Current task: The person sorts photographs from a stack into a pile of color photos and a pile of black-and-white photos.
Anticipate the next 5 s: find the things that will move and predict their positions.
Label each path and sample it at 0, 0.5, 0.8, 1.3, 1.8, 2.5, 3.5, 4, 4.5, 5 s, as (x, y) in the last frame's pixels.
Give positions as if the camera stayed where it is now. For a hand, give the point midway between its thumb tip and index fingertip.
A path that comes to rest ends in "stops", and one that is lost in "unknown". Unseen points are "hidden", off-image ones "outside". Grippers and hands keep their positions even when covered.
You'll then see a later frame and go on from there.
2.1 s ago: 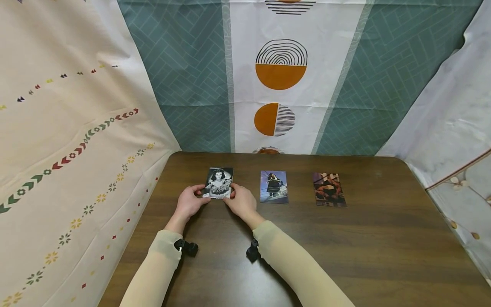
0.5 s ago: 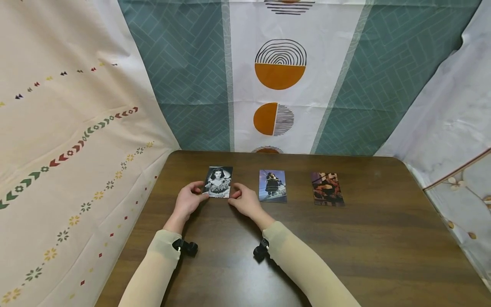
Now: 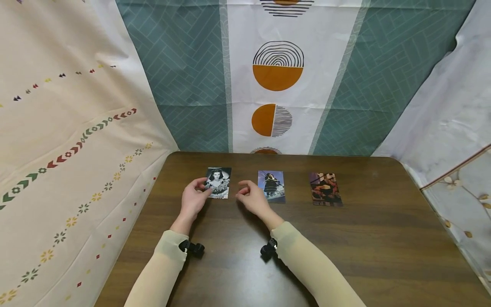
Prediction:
blue-purple color photo of a couple on a ship's bow: (272, 187) (272, 187) (272, 187) (272, 186) (272, 186) (271, 185) (272, 183) (274, 181) (293, 181) (312, 183)
left hand: (207, 184) (229, 181) (250, 187) (258, 191) (258, 192) (258, 190) (258, 188) (262, 187) (281, 189) (300, 193)
right hand: (235, 190) (252, 184) (269, 184) (282, 188) (282, 190) (281, 188) (281, 187) (284, 187) (302, 187) (320, 191)

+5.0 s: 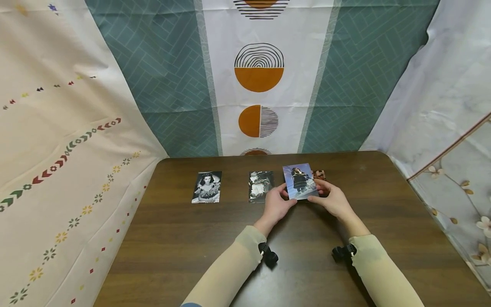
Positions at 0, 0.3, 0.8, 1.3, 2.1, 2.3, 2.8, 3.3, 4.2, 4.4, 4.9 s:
blue-purple color photo of a couple on a ship's bow: (300, 182) (308, 183) (315, 184) stops
left hand: (290, 192) (297, 192) (305, 194) (307, 197) (304, 193) (304, 193) (304, 193) (304, 194) (277, 191) (267, 191) (249, 195)
right hand: (310, 188) (316, 191) (324, 193) (325, 194) (324, 195) (324, 195) (324, 195) (325, 193) (297, 185) (286, 187) (272, 193)

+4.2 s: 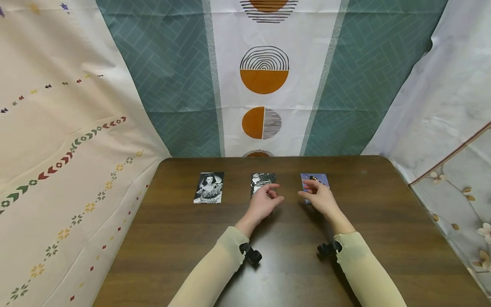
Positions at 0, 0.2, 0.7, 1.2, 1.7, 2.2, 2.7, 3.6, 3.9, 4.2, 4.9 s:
dark black-and-white photo with white patches: (263, 183) (263, 183) (263, 183) (265, 188) (264, 188) (263, 188) (264, 188) (263, 186) (262, 186) (262, 185) (253, 185)
left hand: (279, 193) (269, 192) (252, 196) (250, 197) (251, 197) (250, 197) (250, 197) (249, 196) (250, 196) (249, 193) (239, 193)
right hand: (299, 187) (288, 189) (274, 195) (274, 197) (274, 198) (273, 197) (273, 196) (273, 195) (273, 195) (272, 195) (264, 194)

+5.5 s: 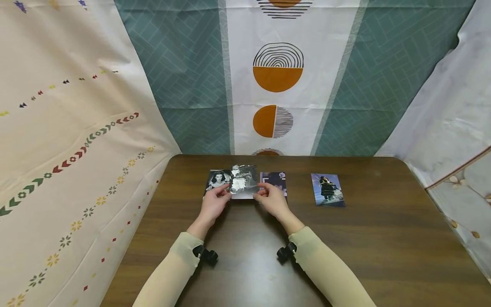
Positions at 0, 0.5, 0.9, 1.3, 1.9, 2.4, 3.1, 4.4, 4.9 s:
dark black-and-white photo with white patches: (244, 182) (224, 182) (219, 181) stops
left hand: (228, 190) (213, 190) (207, 190) (206, 192) (205, 194) (205, 194) (204, 191) (251, 188) (262, 191)
right hand: (253, 191) (234, 190) (226, 191) (225, 192) (226, 195) (226, 195) (228, 195) (268, 188) (282, 189)

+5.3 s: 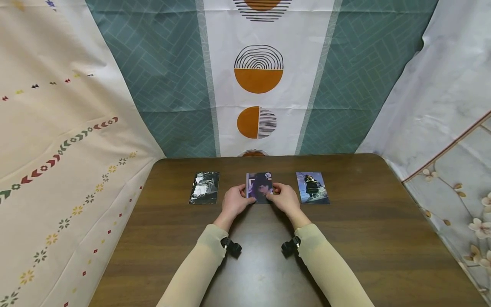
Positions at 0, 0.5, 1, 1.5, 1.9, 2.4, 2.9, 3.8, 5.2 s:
purple color photo of a dark-haired person: (260, 188) (260, 188) (258, 188) (257, 187) (257, 185) (259, 185) (268, 183) (309, 183) (313, 187)
left hand: (248, 192) (249, 193) (248, 194) (248, 194) (246, 191) (249, 193) (257, 192) (298, 190) (306, 199)
right hand: (268, 190) (267, 188) (266, 188) (266, 191) (265, 192) (269, 193) (277, 192) (316, 192) (321, 197)

